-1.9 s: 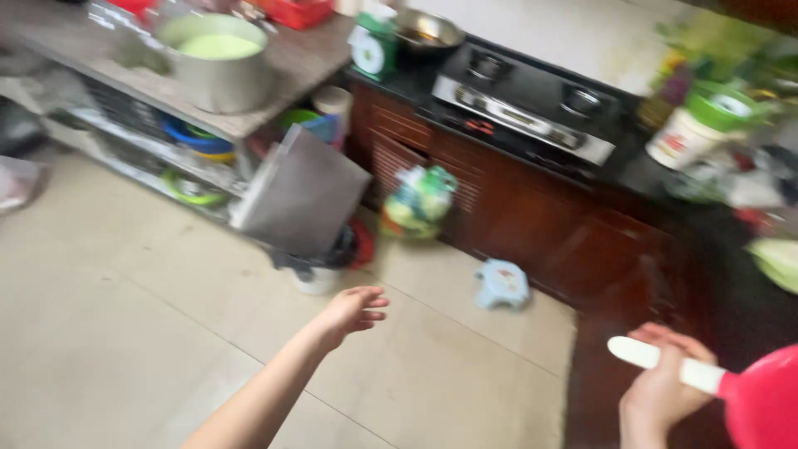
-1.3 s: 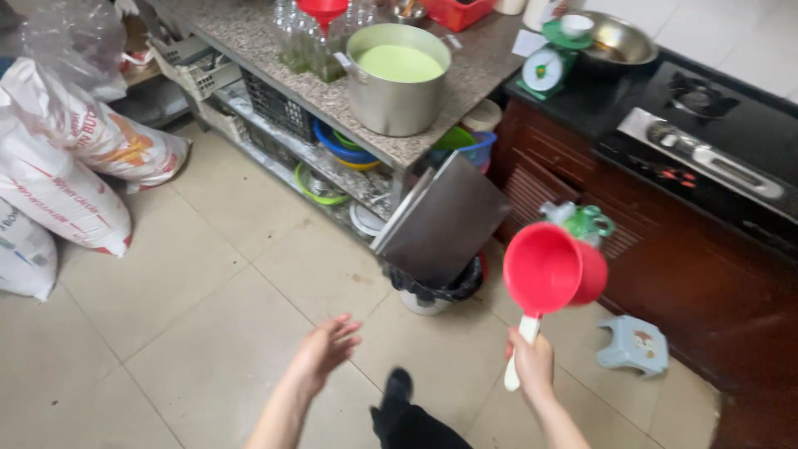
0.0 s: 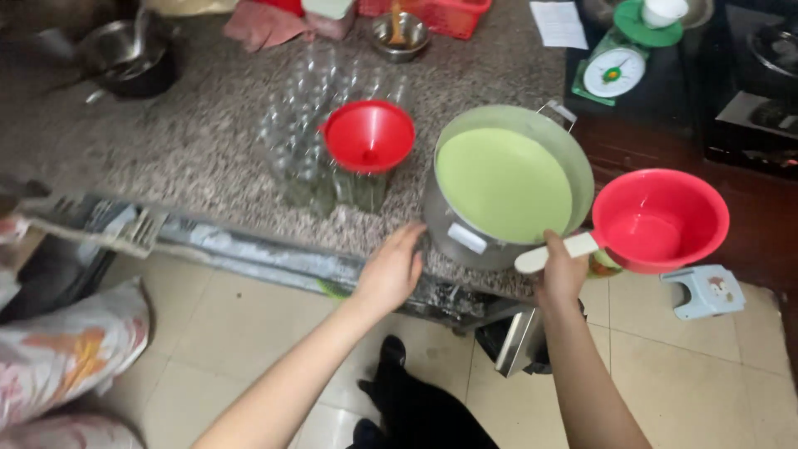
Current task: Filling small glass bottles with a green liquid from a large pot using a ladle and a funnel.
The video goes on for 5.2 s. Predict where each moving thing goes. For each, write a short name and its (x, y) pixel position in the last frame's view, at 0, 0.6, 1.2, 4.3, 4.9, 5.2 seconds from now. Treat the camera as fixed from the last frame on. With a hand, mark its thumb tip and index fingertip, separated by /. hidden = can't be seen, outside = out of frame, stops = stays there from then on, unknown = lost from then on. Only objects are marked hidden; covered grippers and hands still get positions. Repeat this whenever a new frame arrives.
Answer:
red plastic ladle with white handle: (656, 222) (658, 230) (647, 222) (389, 154) (311, 25) (316, 39)
large aluminium pot: (509, 187) (498, 180) (486, 175) (456, 171) stops
dark chopstick: (81, 80) hidden hidden (126, 93) (124, 95) (135, 90)
left hand: (417, 256)/(421, 225) (436, 219)/(442, 214) (427, 219)/(431, 212) (139, 115)/(130, 111) (129, 105)/(133, 105) (124, 104)/(121, 107)
right hand: (549, 232)/(562, 227) (559, 245)/(562, 247) (552, 237)/(553, 241) (398, 111)/(398, 118) (275, 114)/(275, 116) (268, 127)/(273, 126)

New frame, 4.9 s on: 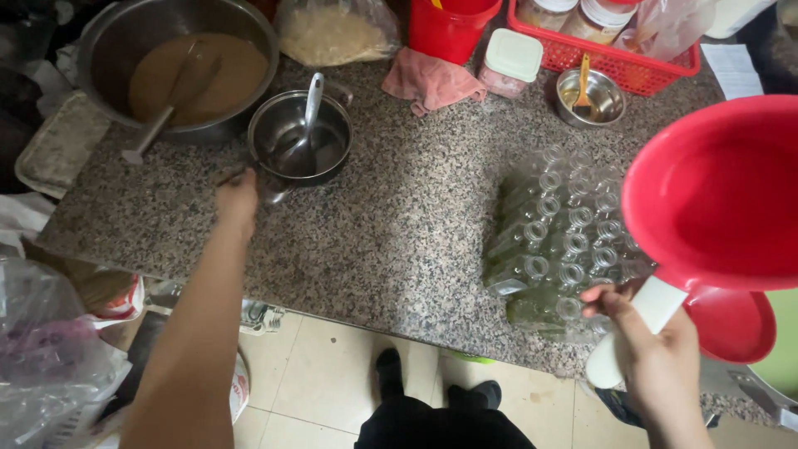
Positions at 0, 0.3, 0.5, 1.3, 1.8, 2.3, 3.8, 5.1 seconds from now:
red plastic ladle with white handle: (723, 200) (708, 210) (699, 207) outside outside outside outside outside
dark chopstick: (256, 166) (271, 160) (288, 161) outside outside outside hidden hidden
left hand: (251, 171)/(251, 167) (251, 173)/(240, 173) (252, 177)/(256, 174) outside outside outside outside outside
right hand: (616, 300)/(611, 299) (594, 310)/(597, 306) (588, 311)/(588, 305) outside outside outside outside outside

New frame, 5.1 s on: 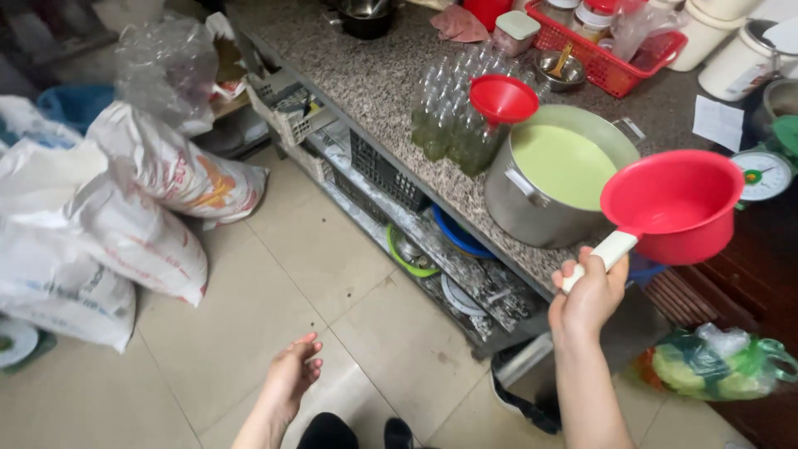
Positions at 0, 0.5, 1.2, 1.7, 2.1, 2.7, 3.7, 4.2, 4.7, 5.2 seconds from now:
red plastic ladle with white handle: (671, 207) (581, 139) outside outside outside outside (594, 103) (636, 149) (635, 163) (646, 173)
small steel two-handled pot: (365, 15) (365, 15) (365, 15) (365, 15) (333, 33) outside hidden hidden hidden hidden
metal serving spoon: hidden (364, 13) (364, 13) (364, 13) (345, 34) outside hidden hidden hidden hidden
left hand: (309, 348)/(317, 339) (298, 212)/(307, 212) (321, 83)/(327, 84) (328, 52)/(335, 59) (295, 47)/(303, 51) (300, 43)/(297, 27) (426, 55)/(432, 55) (472, 69)/(480, 83) (488, 80)/(498, 99) (501, 85)/(506, 103)
right hand: (587, 260)/(608, 241) (504, 182)/(561, 177) (373, 31)/(370, 31) (384, 25)/(385, 27) (359, 17)/(360, 19) (360, 18)/(388, 12) (523, 147)/(558, 146) (544, 172)/(575, 179) (540, 179)/(569, 187) (549, 189)/(578, 197)

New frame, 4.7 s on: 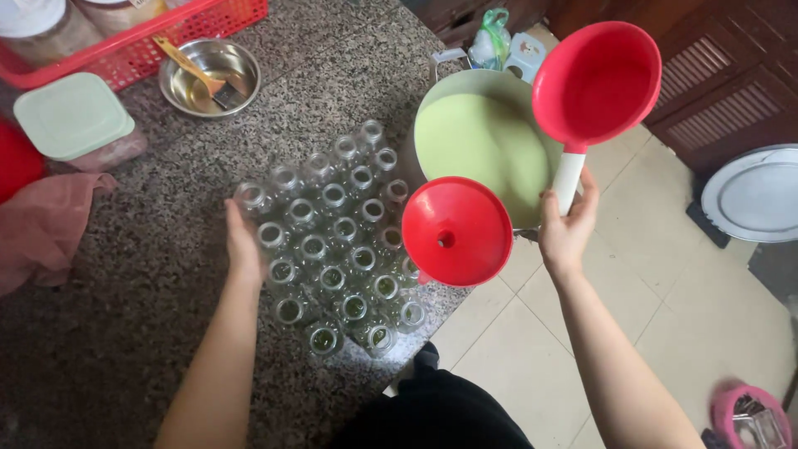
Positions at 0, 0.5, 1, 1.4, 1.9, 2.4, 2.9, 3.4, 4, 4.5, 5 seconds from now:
red plastic ladle with white handle: (595, 87) (603, 80) (608, 87) (599, 85) (580, 62) (564, 69) (574, 75) (569, 70) (537, 97) (536, 56) (552, 53)
small glass bottle: (407, 314) (407, 314) (407, 314) (407, 314) (407, 314) (399, 322) (466, 287) (479, 260) (470, 268) stops
small glass bottle: (377, 335) (377, 335) (377, 335) (377, 335) (377, 335) (370, 349) (449, 312) (454, 279) (443, 285) stops
small glass bottle: (354, 309) (354, 309) (354, 309) (354, 309) (354, 309) (354, 309) (354, 309) (354, 309) (354, 309) (345, 317) (360, 340)
small glass bottle: (325, 339) (325, 339) (325, 339) (325, 339) (325, 339) (325, 339) (325, 339) (325, 339) (321, 354) (349, 360) (381, 388)
left hand: (223, 202)/(251, 187) (247, 183)/(271, 178) (366, 106)/(370, 118) (368, 105)/(371, 131) (154, 279)/(141, 256) (373, 352)/(326, 353) (443, 303)/(403, 303) (447, 272)/(406, 276) (349, 346)/(281, 368) (364, 326)/(328, 307) (397, 356)/(358, 346)
right hand: (548, 194)/(579, 167) (559, 186)/(588, 160) (563, 191)/(593, 166) (558, 191)/(587, 164) (545, 176)/(569, 146) (537, 181)/(560, 145) (543, 182)/(566, 148) (548, 184)/(570, 147) (564, 195)/(565, 154) (559, 178)/(565, 136) (557, 175)/(564, 137)

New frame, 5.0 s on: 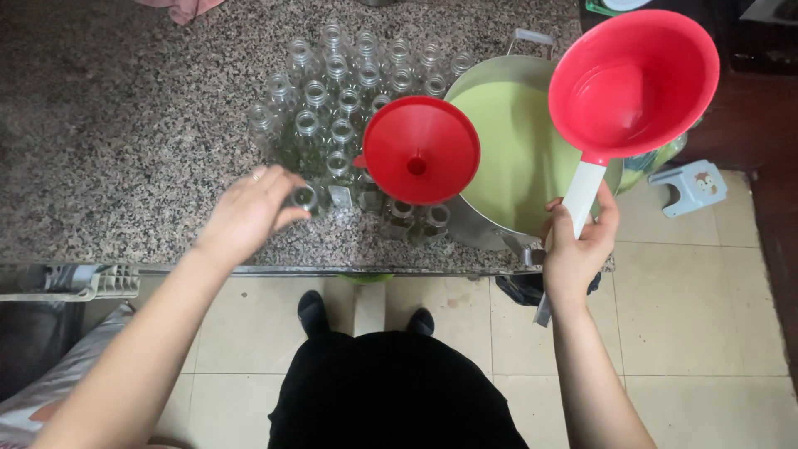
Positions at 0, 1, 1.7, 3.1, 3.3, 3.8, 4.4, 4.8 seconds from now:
red plastic ladle with white handle: (632, 87) (612, 90) (532, 144) (525, 91) (526, 90) (519, 89) (517, 87) (507, 86)
small glass bottle: (308, 203) (365, 215) stops
small glass bottle: (272, 200) (332, 211) hidden hidden hidden hidden hidden hidden
left hand: (311, 216)/(296, 187) (350, 194)/(341, 164) (371, 141)/(383, 143) (374, 142)/(391, 152) (374, 142)/(391, 151) (375, 142)/(393, 150) stops
right hand: (560, 209)/(594, 182) (565, 216)/(597, 180) (558, 226)/(553, 214) (575, 227)/(575, 185) (576, 225)/(578, 182) (571, 224)/(573, 181) (568, 224)/(569, 181) (560, 223)/(565, 177)

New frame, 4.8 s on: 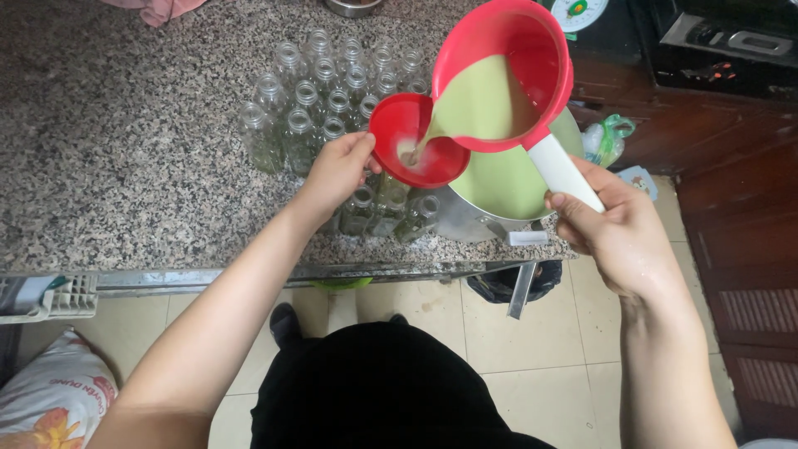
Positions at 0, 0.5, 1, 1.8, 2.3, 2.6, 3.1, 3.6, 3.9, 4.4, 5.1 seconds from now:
red plastic ladle with white handle: (501, 79) (496, 80) (492, 79) (488, 80) (488, 80) (489, 78) (490, 79) (490, 80) (490, 80) (514, 72) (553, 90)
right hand: (556, 197)/(554, 158) (551, 198)/(549, 157) (548, 197)/(545, 158) (545, 200)/(544, 158) (542, 200)/(540, 158) (542, 199)/(542, 156) (542, 198)/(542, 155) (540, 199)/(542, 156) (541, 199)/(543, 157) (572, 188)/(557, 169) (592, 196)/(578, 172)

